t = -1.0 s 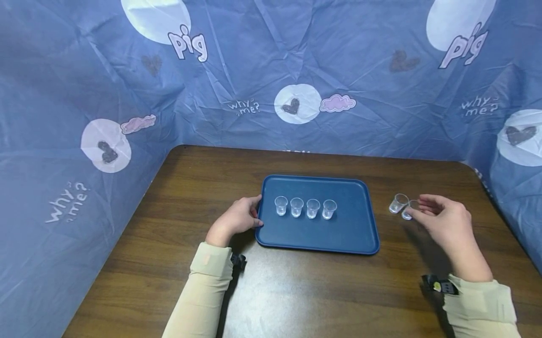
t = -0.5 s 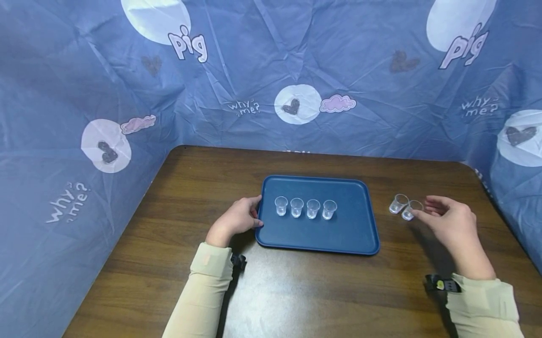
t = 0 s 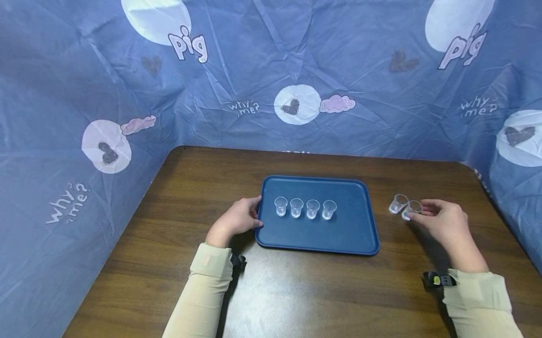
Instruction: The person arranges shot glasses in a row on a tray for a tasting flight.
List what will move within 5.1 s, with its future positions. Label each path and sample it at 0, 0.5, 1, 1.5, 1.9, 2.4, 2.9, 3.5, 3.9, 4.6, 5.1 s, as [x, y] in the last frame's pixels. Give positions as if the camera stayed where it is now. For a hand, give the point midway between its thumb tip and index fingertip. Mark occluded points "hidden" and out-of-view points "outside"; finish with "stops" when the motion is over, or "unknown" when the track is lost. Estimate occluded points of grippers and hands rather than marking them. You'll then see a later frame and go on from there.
clear plastic shot glass: [412, 210] [411, 211] [411, 211] [410, 210] [406, 210] [390, 210] [367, 210] [348, 211] stops
right hand: [404, 207] [402, 209] [402, 211] [402, 210] [397, 210] [380, 209] [359, 210] [341, 210] [338, 211] [345, 209] [365, 202]

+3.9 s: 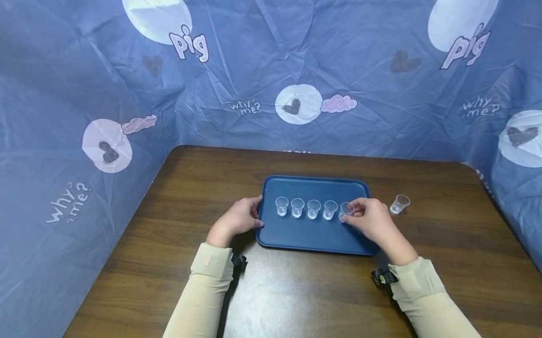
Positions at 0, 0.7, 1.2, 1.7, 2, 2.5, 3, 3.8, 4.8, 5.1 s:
clear plastic shot glass: [400, 204] [400, 204] [400, 204] [400, 204] [400, 204] [400, 204] [399, 205] [398, 203] [376, 208] [366, 212]
right hand: [339, 211] [346, 209] [366, 203] [387, 198] [396, 198] [395, 201] [391, 203] [390, 204] [368, 208] [359, 211]

